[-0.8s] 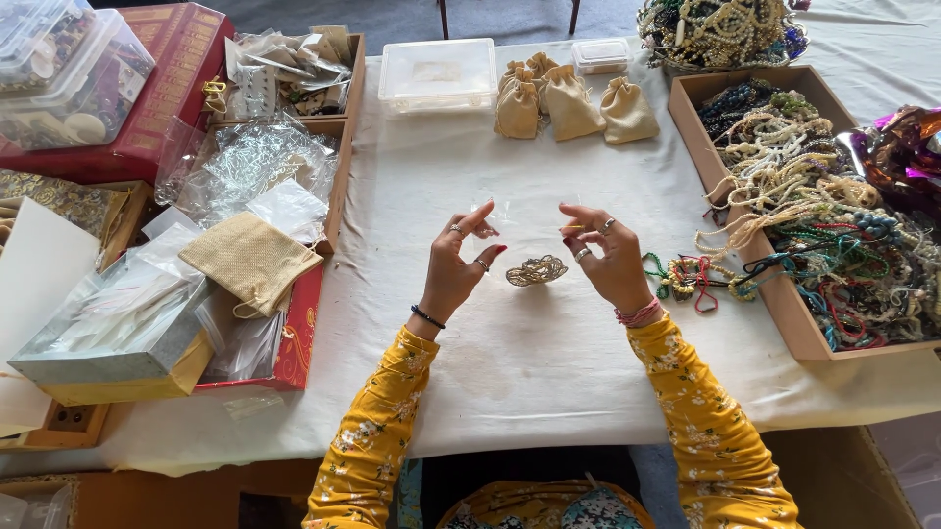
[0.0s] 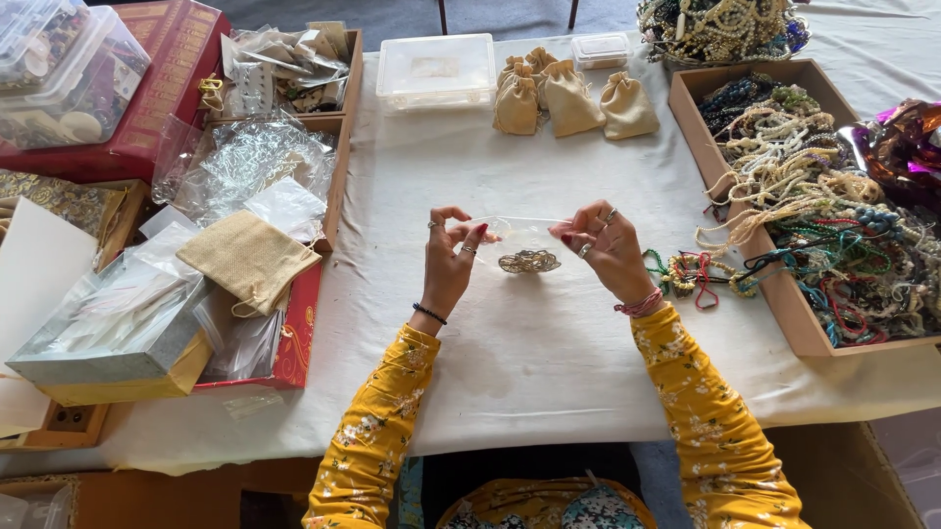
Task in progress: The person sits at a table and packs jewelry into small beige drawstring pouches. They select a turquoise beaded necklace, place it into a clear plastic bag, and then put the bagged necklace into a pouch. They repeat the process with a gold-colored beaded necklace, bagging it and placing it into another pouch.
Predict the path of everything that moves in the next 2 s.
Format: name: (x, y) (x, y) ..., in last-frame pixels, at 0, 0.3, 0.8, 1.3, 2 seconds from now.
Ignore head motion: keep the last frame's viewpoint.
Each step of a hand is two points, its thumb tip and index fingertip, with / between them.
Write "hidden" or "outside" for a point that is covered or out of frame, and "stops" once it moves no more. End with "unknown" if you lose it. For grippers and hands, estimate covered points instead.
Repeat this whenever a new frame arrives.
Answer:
clear plastic bag with gold beaded necklace: (528, 250) (526, 247) (531, 244) (528, 237) (519, 267)
left hand: (482, 225)/(468, 218) (483, 228)/(462, 224) (507, 257)/(503, 216) (498, 243)/(500, 217) (490, 235)/(497, 229)
right hand: (567, 235)/(574, 220) (567, 241)/(558, 233) (567, 242)/(557, 219) (562, 240)/(555, 220) (550, 256)/(539, 248)

